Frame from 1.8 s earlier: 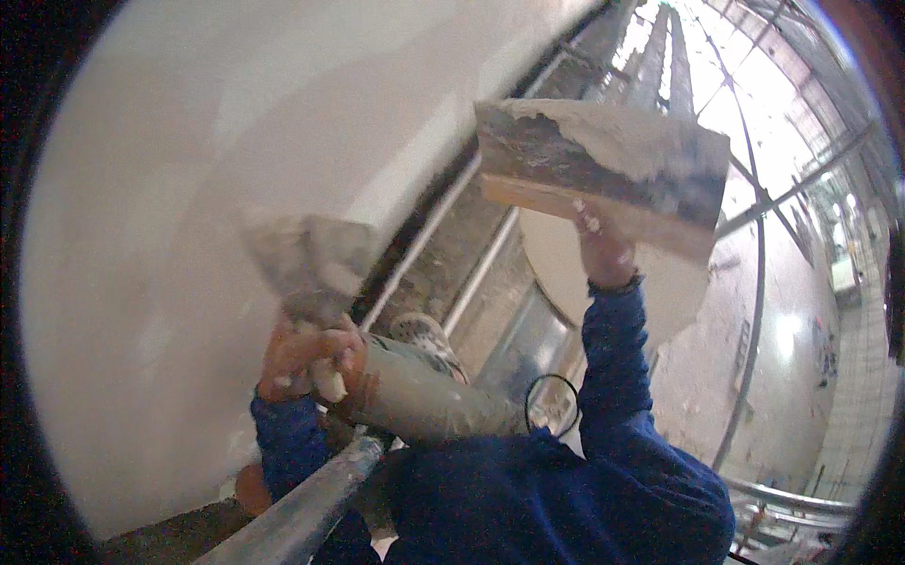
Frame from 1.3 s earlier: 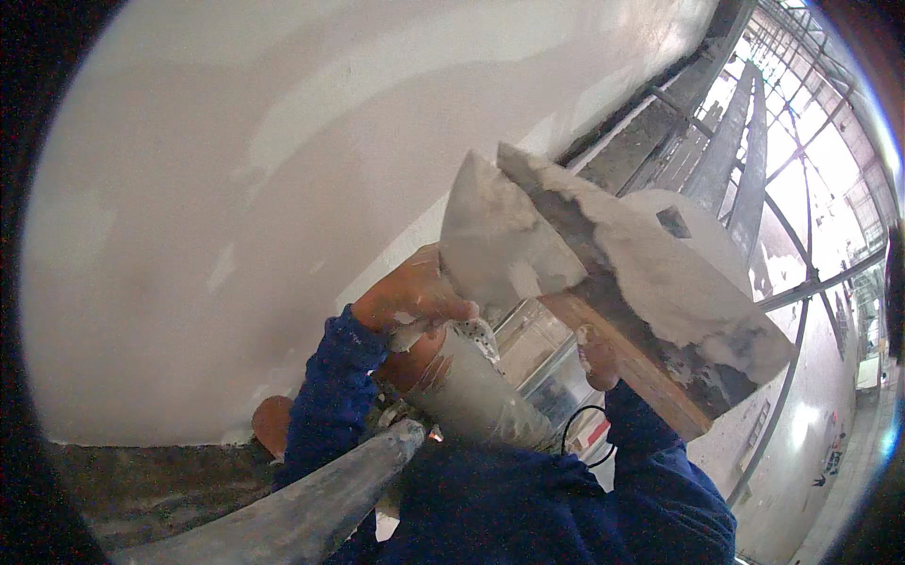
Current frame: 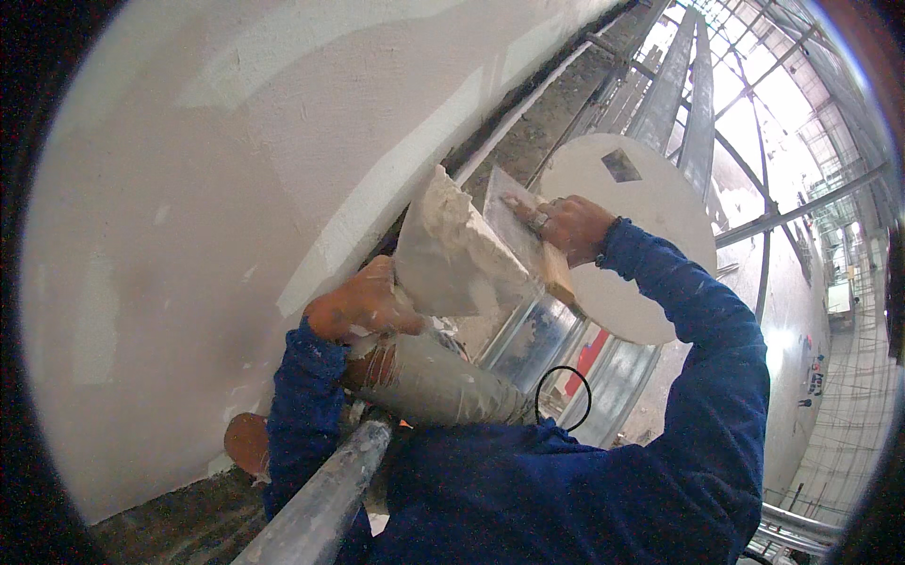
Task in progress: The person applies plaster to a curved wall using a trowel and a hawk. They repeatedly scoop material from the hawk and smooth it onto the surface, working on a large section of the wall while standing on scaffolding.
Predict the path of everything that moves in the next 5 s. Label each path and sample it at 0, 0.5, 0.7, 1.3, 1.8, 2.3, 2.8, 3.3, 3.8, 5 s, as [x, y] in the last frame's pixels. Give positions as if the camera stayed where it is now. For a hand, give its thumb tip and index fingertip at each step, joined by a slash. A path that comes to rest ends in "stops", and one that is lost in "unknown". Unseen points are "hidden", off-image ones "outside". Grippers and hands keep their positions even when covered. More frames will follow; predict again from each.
small metal putty knife: [450, 261] [399, 205] [363, 214] [161, 457] outside outside outside outside outside outside
wide scraper with wooden grip: [526, 233] [594, 197] [588, 204] [531, 175] [510, 172] [231, 507] outside outside hidden [141, 486]
left hand: [418, 329]/[394, 271] [460, 266]/[419, 200] [411, 247]/[368, 202] [211, 440]/[189, 439] outside outside outside outside outside outside
right hand: [551, 250]/[537, 230] [606, 236]/[596, 223] [615, 262]/[604, 237] [525, 215]/[525, 193] [519, 190]/[491, 184] [242, 513]/[205, 484] outside outside outside [153, 480]/[160, 495]

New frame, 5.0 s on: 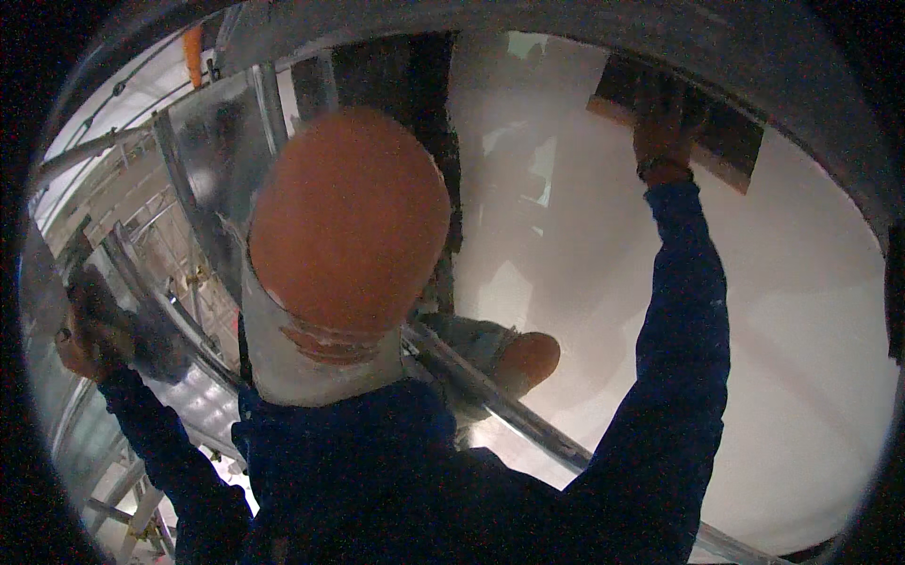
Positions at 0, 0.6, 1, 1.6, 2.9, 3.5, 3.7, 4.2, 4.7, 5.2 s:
small metal putty knife: [45, 294] [52, 293] [53, 292] [57, 294] [58, 305] [65, 303] [60, 302] [57, 306] [54, 291] [55, 292]
wide scraper with wooden grip: [679, 120] [615, 255] [713, 138] [671, 224] [698, 140] [647, 244] [704, 175] [660, 191] [657, 113] [599, 237]
left hand: [82, 307]/[74, 295] [83, 300]/[75, 285] [85, 302]/[77, 285] [86, 304]/[79, 283] [90, 309]/[77, 298] [87, 321]/[74, 314] [86, 321]/[75, 314] [75, 322]/[69, 317] [80, 311]/[72, 305] [80, 307]/[72, 301]
right hand: [652, 101]/[650, 74] [584, 246]/[588, 219] [684, 134]/[685, 99] [644, 211]/[648, 178] [665, 136]/[674, 103] [616, 240]/[623, 212] [672, 166]/[683, 133] [636, 197]/[632, 160] [614, 100]/[628, 74] [565, 225]/[573, 201]

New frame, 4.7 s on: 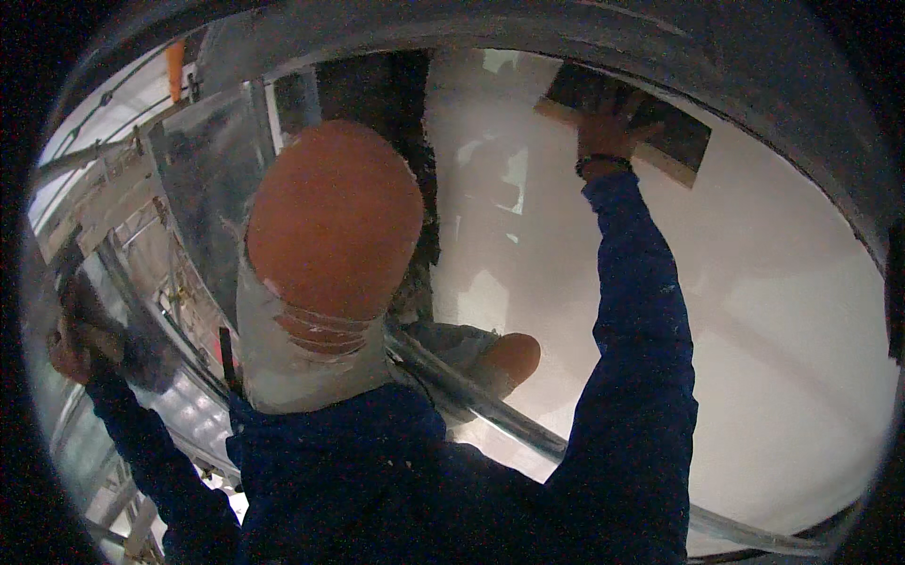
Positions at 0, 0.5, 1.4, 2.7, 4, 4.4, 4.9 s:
small metal putty knife: [45, 297] [47, 297] [38, 282] hidden [589, 338] [590, 312] [439, 130]
wide scraper with wooden grip: [625, 121] [575, 245] [544, 262] [624, 205] [546, 241] [523, 297] [442, 370]
right hand: [584, 112]/[597, 86] [541, 234]/[548, 211] [514, 273]/[513, 242] [560, 239]/[568, 228] [537, 274]/[569, 220] [571, 288]/[556, 274] [514, 348]/[504, 323]

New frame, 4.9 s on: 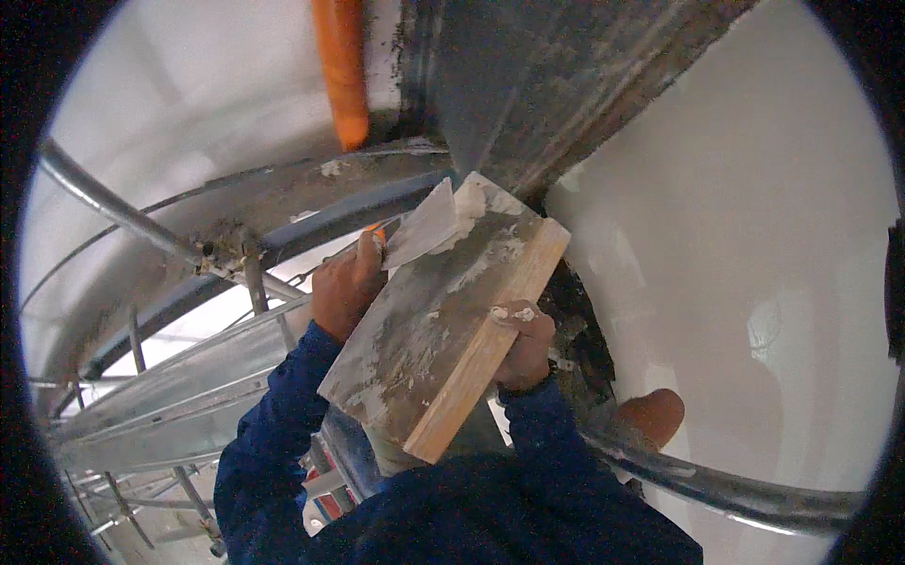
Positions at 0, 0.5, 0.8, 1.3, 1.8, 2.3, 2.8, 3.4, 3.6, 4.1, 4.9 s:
small metal putty knife: [421, 230] [286, 299] [324, 315] [271, 354] [263, 395] [268, 370] [280, 383] [271, 379] [268, 376] [270, 379] [267, 386]
wide scraper with wooden grip: [445, 318] [693, 174] [608, 78] [635, 196] [616, 185] [622, 196] [666, 304] [616, 178] [629, 184] [711, 292] [646, 174]
left hand: [375, 263]/[368, 232] [293, 327]/[282, 327] [318, 348]/[299, 341] [300, 355]/[276, 358] [296, 389]/[286, 402] [296, 366]/[289, 383] [308, 385]/[284, 386] [307, 379]/[288, 383] [307, 381]/[289, 379] [300, 377]/[284, 376] [293, 384]/[274, 389]
right hand: [498, 314]/[489, 302] [656, 233]/[674, 195] [656, 138]/[608, 51] [608, 212]/[605, 192] [595, 202]/[585, 184] [601, 213]/[594, 197] [638, 312]/[636, 294] [594, 198]/[592, 180] [610, 206]/[607, 190] [643, 327]/[645, 305] [626, 194]/[617, 174]

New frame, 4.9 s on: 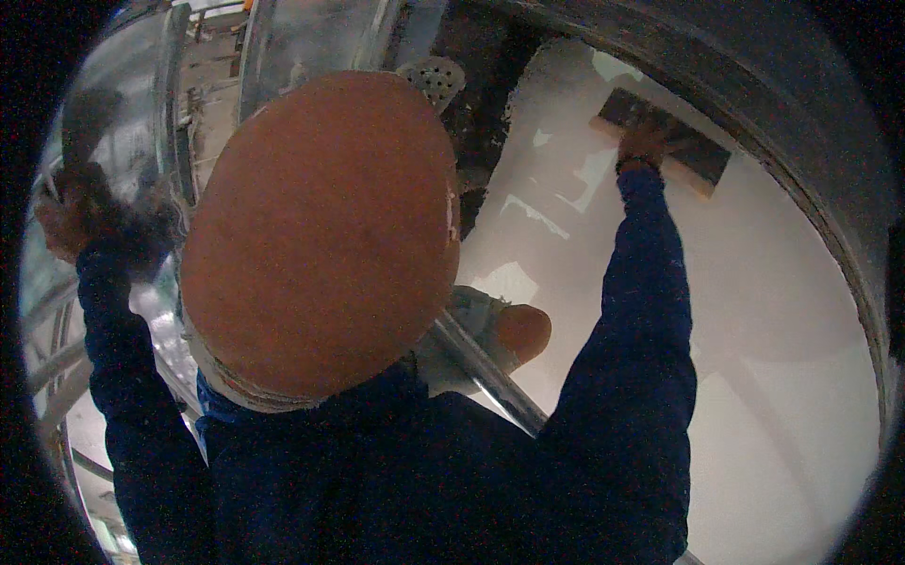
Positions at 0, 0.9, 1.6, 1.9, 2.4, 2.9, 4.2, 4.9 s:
wide scraper with wooden grip: [662, 140] [684, 137] [594, 246] [637, 179] [697, 137] [614, 256] [545, 225] [723, 175]
right hand: [628, 127]/[639, 107] [647, 117]/[662, 101] [562, 228]/[573, 208] [604, 162]/[618, 144] [668, 123]/[680, 103] [583, 251]/[594, 228] [506, 215]/[519, 205] [672, 210]/[690, 174]

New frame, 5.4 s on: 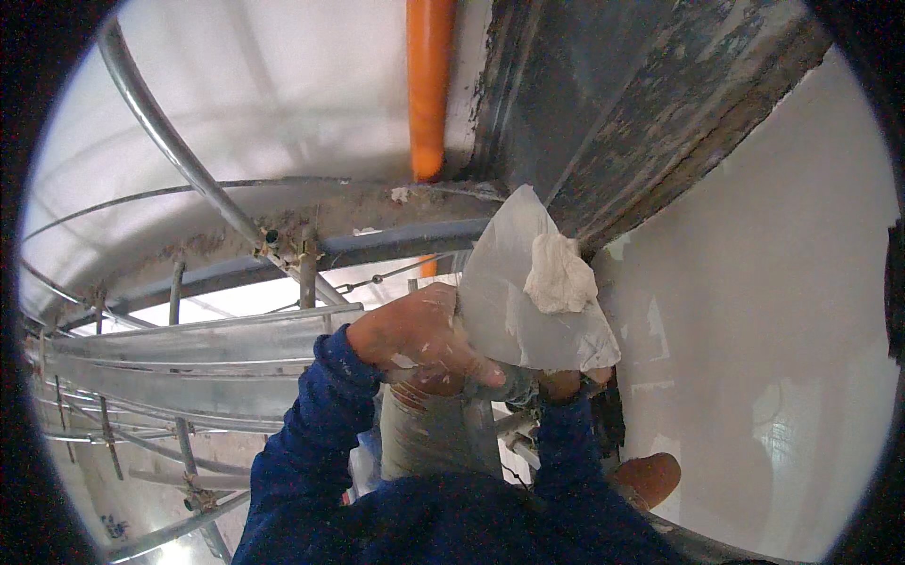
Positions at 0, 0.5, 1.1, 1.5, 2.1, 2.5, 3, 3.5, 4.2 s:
small metal putty knife: [530, 294] [484, 317] [469, 299] [406, 285] [323, 394] [314, 406] [306, 405] [297, 400] [308, 404]
wide scraper with wooden grip: [597, 374] [526, 335] [475, 380] [485, 340] hidden hidden [811, 113] [862, 207] [802, 146]
left hand: [500, 394]/[484, 328] [475, 394]/[480, 331] [413, 287]/[406, 270] [364, 307]/[365, 284] [334, 410]/[319, 406] [332, 414]/[320, 411] [325, 423]/[314, 418] [324, 421]/[313, 417] [336, 421]/[322, 416]
right hand: [521, 323]/[527, 292] [519, 348]/[527, 309] [539, 359]/[518, 359] [547, 350]/[521, 356] unknown

